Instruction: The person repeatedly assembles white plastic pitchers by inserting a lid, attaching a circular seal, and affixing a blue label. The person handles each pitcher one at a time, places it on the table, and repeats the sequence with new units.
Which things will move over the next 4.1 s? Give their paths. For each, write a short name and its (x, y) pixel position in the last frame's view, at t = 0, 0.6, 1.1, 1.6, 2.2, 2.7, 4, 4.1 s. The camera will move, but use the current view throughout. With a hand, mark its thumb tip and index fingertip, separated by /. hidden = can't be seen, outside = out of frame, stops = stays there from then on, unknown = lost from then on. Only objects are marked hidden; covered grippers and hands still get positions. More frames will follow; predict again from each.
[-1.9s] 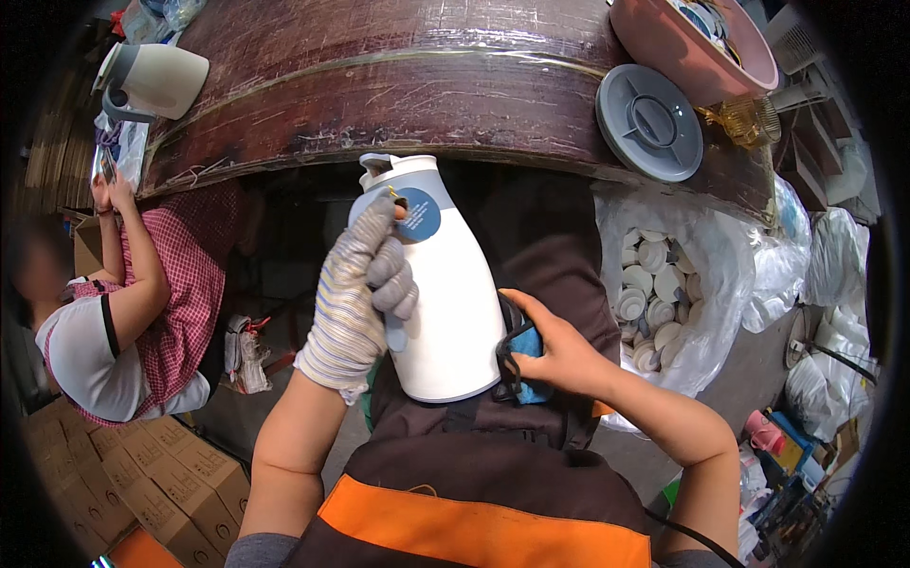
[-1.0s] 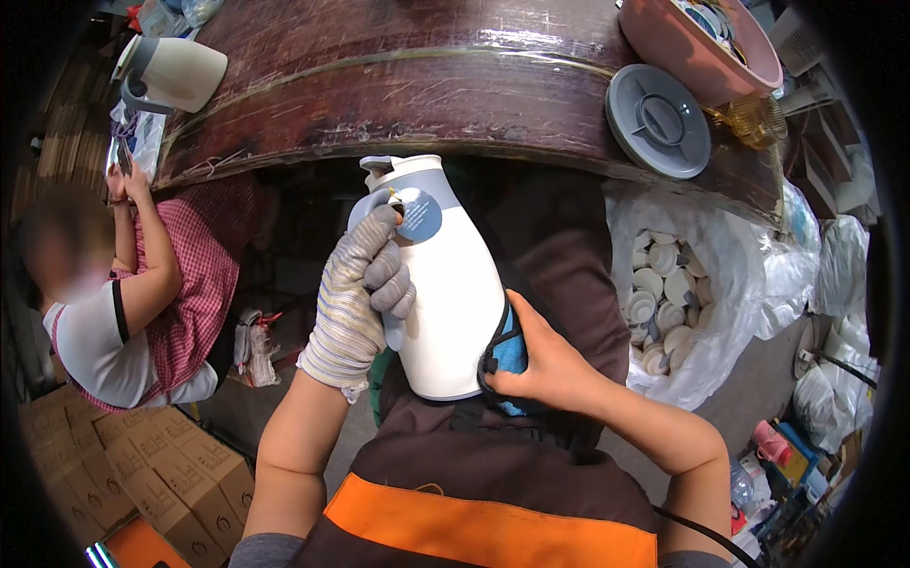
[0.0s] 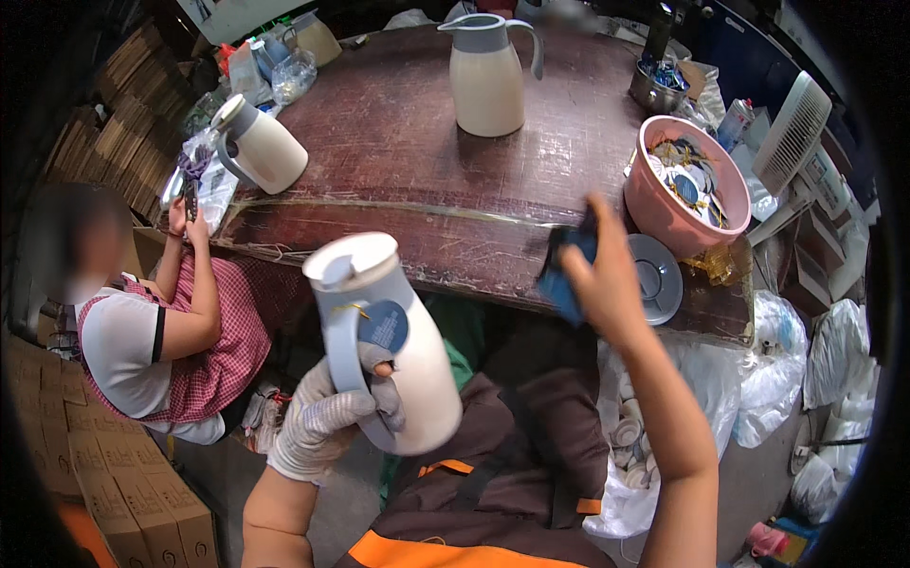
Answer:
white pitcher with grey handle: (391, 348) (320, 144) (307, 126) stops
blue cloth with black trim: (566, 273) (583, 172) stops
white pitcher with grey handle: (486, 80) (486, 80) (486, 80) (477, 127) (509, 430) (508, 387) (513, 382) (516, 380)
left hand: (363, 398)/(380, 362) (302, 165)/(296, 162) (448, 72)/(440, 46) (463, 110)/(454, 90) (545, 394)/(561, 327) (515, 387)/(502, 368) (510, 421)/(515, 397) (509, 420)/(515, 397)
right hand: (570, 261)/(585, 215) (549, 377)/(555, 351) (544, 381)/(540, 371) (539, 378)/(535, 371) (526, 390)/(510, 371) (619, 432)/(624, 432) (606, 361)/(604, 339) (601, 364)/(603, 331)

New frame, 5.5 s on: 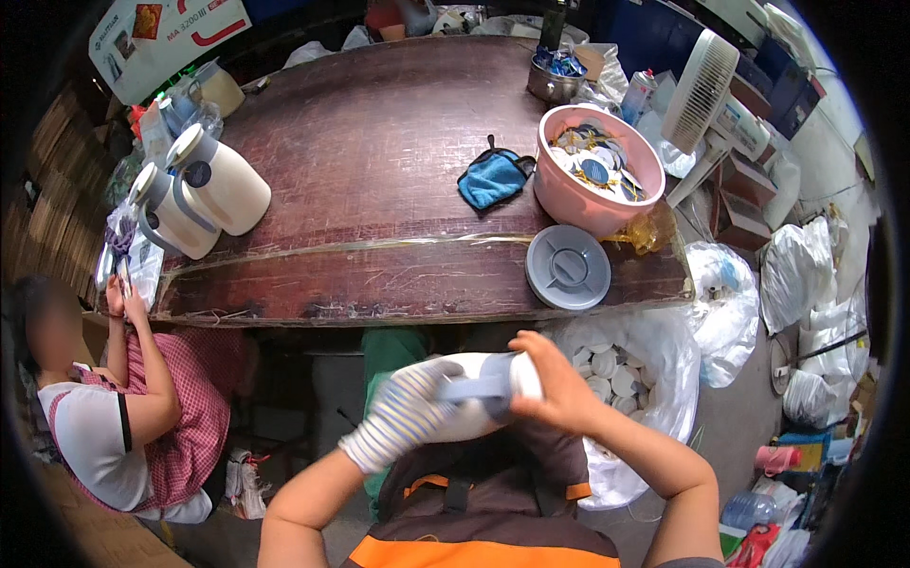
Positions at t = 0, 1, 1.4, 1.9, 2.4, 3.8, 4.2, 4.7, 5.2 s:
white pitcher with grey handle: (469, 398) (465, 383) (465, 372) (462, 377) (457, 376) (439, 405) (425, 402) (250, 237) (228, 174)
white pitcher lid: (526, 385) (475, 318) (470, 300) (463, 302) (462, 298) (423, 329) (401, 337) (208, 191) (192, 137)
round blue tag with gold string: hidden hidden (638, 146) (481, 363) (432, 343) (492, 389) hidden hidden hidden
left hand: (463, 395)/(459, 374) (482, 414)/(491, 409) (485, 376)/(495, 379) (459, 368)/(460, 358) (422, 349)/(419, 338) (399, 365)/(387, 352) (374, 383)/(363, 368) (203, 236)/(187, 229) (293, 288)/(265, 270)
right hand: (508, 406)/(518, 343) (607, 158)/(626, 152) (647, 149)/(652, 144) (484, 376)/(481, 376) (507, 357)/(485, 331) (492, 410)/(491, 401) (483, 447)/(479, 440) (528, 389)/(522, 378) (511, 390)/(507, 379)

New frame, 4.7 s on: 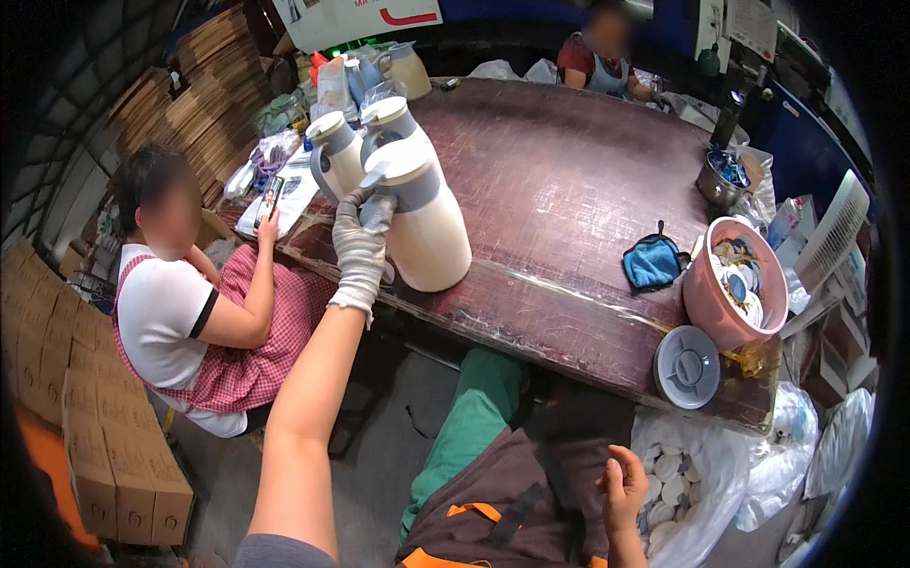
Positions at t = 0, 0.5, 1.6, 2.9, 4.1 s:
white pitcher with grey handle: (421, 220) (418, 153) stops
white pitcher lid: (397, 160) (396, 101) stops
left hand: (387, 200)/(371, 185) (446, 285)/(427, 257) (442, 233)/(432, 226) (450, 241)/(449, 236) (451, 240)/(449, 236)
right hand: (613, 461)/(612, 449) (595, 457)/(596, 446) (602, 438)/(602, 432) (597, 437)/(598, 431) unknown

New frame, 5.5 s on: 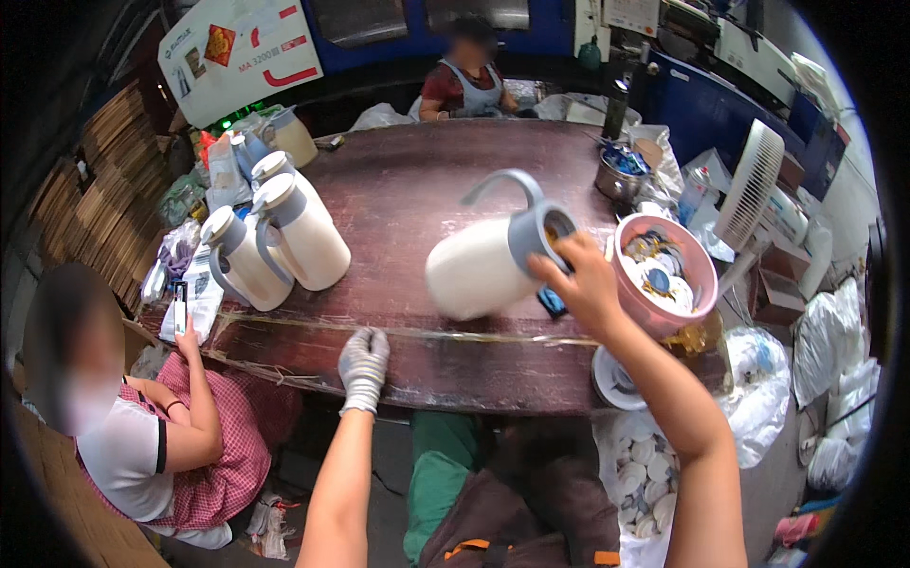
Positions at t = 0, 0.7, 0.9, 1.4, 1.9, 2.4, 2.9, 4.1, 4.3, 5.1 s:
white pitcher with grey handle: (498, 260) (543, 470) (543, 468) (541, 473) (538, 481) (509, 502) (521, 468) (522, 456) (527, 454) (515, 458)
white pitcher lid: hidden hidden hidden (637, 437) (591, 467) (545, 527) (580, 441) (515, 401) stops
round blue tag with gold string: (657, 280) (657, 280) (657, 280) (657, 280) (657, 280) (657, 280) (657, 280) (656, 285) (682, 262) hidden
left hand: (382, 331)/(377, 333) (525, 466)/(523, 447) (526, 465)/(521, 449) (524, 471)/(523, 455) (528, 493)/(520, 475) (560, 451)/(564, 431) (548, 498)/(538, 472) (518, 477)/(522, 473) (525, 471)/(531, 468) (492, 453)/(493, 445)
right hand: (532, 265)/(550, 258) (635, 453)/(647, 445) (641, 453)/(650, 444) (663, 451)/(665, 442) (581, 487)/(607, 431) (547, 549)/(515, 527) (568, 439)/(576, 406) (657, 286)/(658, 259) (681, 264)/(681, 252) (549, 441)/(544, 439)

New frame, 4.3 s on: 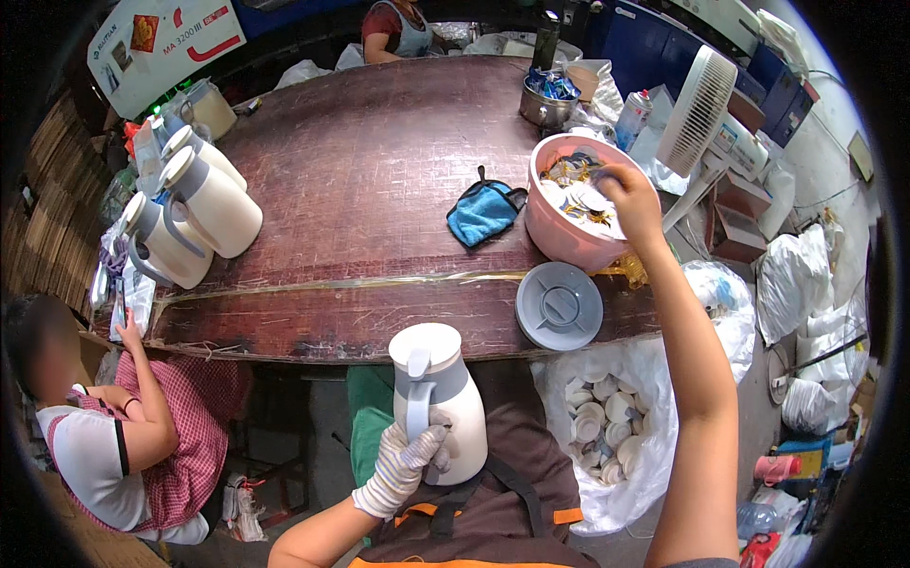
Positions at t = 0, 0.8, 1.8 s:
round blue tag with gold string: (603, 177) hidden (436, 351)
left hand: (439, 427)/(448, 422) (402, 409)/(403, 400) (425, 424)/(420, 392)
right hand: (604, 181)/(604, 168) (459, 392)/(454, 389) (439, 348)/(440, 330)

